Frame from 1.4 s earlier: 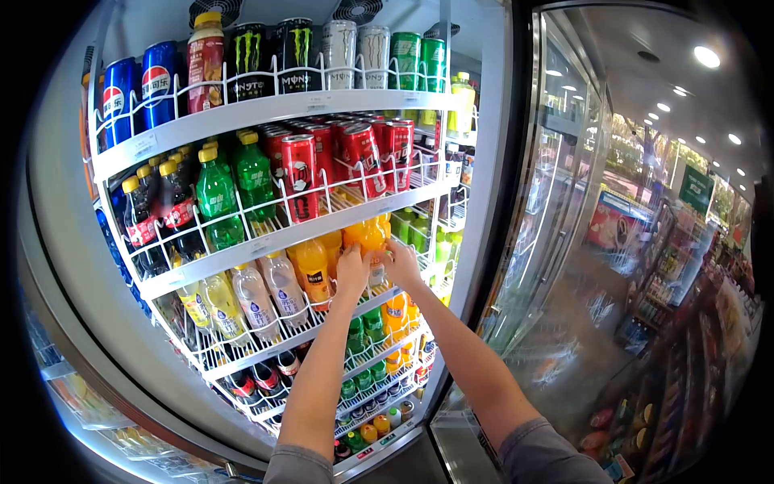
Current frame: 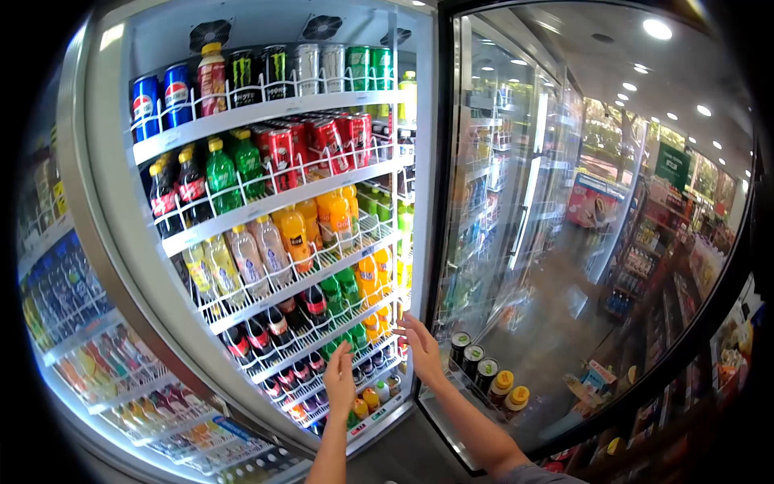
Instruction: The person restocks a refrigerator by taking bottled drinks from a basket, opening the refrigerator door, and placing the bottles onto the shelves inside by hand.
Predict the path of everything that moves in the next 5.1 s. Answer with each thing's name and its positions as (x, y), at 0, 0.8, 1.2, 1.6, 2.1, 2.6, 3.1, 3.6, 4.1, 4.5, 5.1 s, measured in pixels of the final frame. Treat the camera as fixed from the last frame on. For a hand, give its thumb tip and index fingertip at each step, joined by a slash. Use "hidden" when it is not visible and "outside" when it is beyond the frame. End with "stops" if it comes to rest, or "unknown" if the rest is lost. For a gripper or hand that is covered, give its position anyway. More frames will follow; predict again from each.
amber tea bottle with yellow cap: hidden outside outside outside outside outside hidden outside (209, 461) (230, 449) (233, 473)
glass refrigerator door with bottle rack: (574, 236) (574, 236) (574, 236) (574, 236) (574, 236) (574, 236) (574, 236) (574, 236) (574, 236) (287, 277) (288, 291)
left hand: (346, 357)/(343, 345) outside outside unknown
right hand: (410, 331)/(405, 315) (311, 480)/(294, 472) outside/(225, 480) outside outside outside unknown

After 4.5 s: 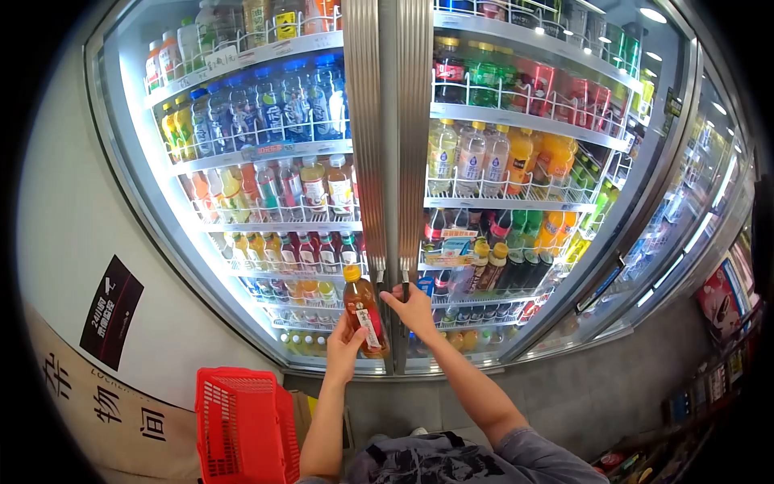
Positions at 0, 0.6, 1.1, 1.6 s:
amber tea bottle with yellow cap: (364, 313) (350, 336) (354, 376) (411, 436)
glass refrigerator door with bottle rack: (514, 188) (509, 201) (516, 240) (585, 338)
left hand: (365, 329)/(353, 306) (346, 355)/(339, 328) (348, 395)/(343, 364) (404, 459)/(400, 426)
right hand: (385, 296)/(400, 291) (378, 292)/(400, 301) (418, 328)/(411, 347) (469, 419)/(458, 433)

